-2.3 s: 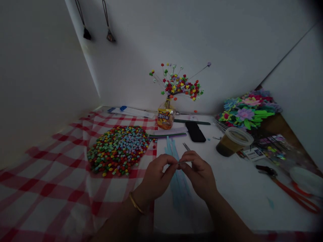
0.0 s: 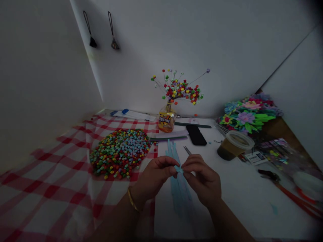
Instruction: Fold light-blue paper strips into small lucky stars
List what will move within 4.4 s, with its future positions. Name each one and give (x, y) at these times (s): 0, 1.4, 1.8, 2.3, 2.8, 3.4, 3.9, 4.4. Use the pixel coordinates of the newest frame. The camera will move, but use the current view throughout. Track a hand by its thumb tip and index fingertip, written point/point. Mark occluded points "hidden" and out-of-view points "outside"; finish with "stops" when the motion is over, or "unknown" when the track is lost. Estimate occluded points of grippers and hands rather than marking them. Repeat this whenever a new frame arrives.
light-blue paper strip folded into a star: (179, 169) (180, 175) (184, 178) (181, 174) (179, 170) (179, 168) (179, 169) (181, 173)
left hand: (177, 169)/(178, 165) (180, 179)/(180, 173) (183, 183)/(183, 178) (182, 179)/(181, 177) (178, 172)/(178, 167) (178, 170)/(178, 166) (179, 173)/(179, 167) (180, 174)/(180, 170)
right hand: (185, 171)/(183, 172) (185, 172)/(181, 166) (185, 168)/(184, 174) (183, 171)/(182, 176) (183, 174)/(185, 170) (181, 171)/(183, 171) (181, 171)/(185, 172) (184, 170)/(182, 164)

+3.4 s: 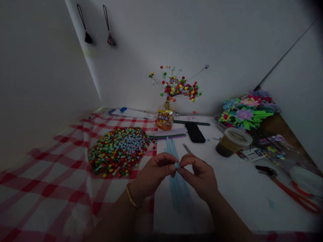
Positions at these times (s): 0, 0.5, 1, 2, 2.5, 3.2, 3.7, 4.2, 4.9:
left hand: (177, 167)/(177, 163) (178, 170)/(177, 164) (179, 171)/(179, 167) (180, 171)/(180, 173) (180, 167)/(176, 162) (181, 169)/(181, 163) (180, 166)/(179, 164) (180, 166)/(178, 164) (179, 164)/(176, 166)
right hand: (180, 168)/(182, 167) (180, 168)/(184, 168) (182, 167)/(181, 161) (180, 169)/(180, 171) (178, 164)/(180, 169) (184, 161)/(185, 167) (184, 164)/(184, 169) stops

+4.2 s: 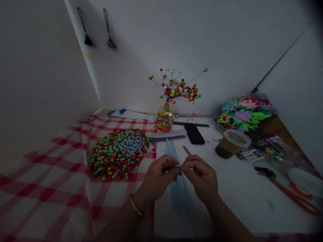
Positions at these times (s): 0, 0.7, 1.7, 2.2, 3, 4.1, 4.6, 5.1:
right hand: (183, 165)/(183, 171) (182, 165)/(183, 171) (185, 163)/(184, 169) (185, 169)/(181, 170) (184, 172)/(182, 172) (182, 167)/(186, 171) stops

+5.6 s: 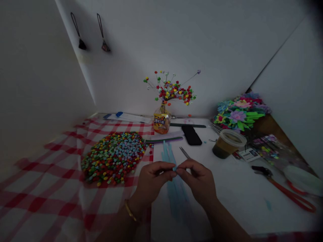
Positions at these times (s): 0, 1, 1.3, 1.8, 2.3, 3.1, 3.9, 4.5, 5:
left hand: (176, 173)/(174, 166) (174, 169)/(173, 164) (175, 171)/(176, 165) (175, 172)/(176, 166) (175, 171)/(175, 169) (171, 173)/(171, 174) (173, 170)/(173, 175) (172, 172)/(172, 175) (174, 170)/(172, 169)
right hand: (178, 170)/(178, 171) (177, 170)/(174, 165) (177, 169)/(178, 164) (176, 171)/(178, 166) (179, 168)/(182, 163) (175, 173)/(173, 165) (177, 173)/(177, 162) (176, 171)/(176, 167) (176, 171)/(176, 169)

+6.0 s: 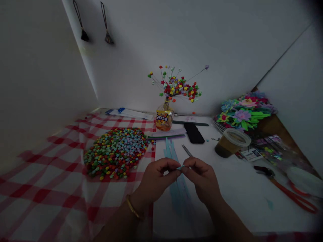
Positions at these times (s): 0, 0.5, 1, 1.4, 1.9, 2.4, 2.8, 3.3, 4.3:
left hand: (180, 172)/(180, 169) (179, 171)/(178, 173) (181, 172)/(180, 168) (178, 172)/(178, 165) (182, 174)/(180, 167) (183, 176)/(181, 168) (182, 175)/(180, 167) (177, 169)/(175, 162) (183, 175)/(181, 168)
right hand: (183, 168)/(185, 170) (183, 170)/(183, 171) (185, 170)/(182, 174) (185, 170)/(184, 171) (183, 169)/(185, 172) (182, 169)/(186, 171) (182, 168)/(185, 171) (182, 172)/(177, 166) (182, 171)/(184, 173)

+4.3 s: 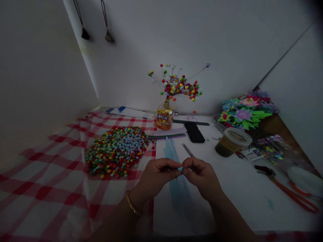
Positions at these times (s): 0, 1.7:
light-blue paper strip folded into a star: (180, 169) (165, 151)
left hand: (183, 173)/(181, 166) (165, 150)/(164, 148)

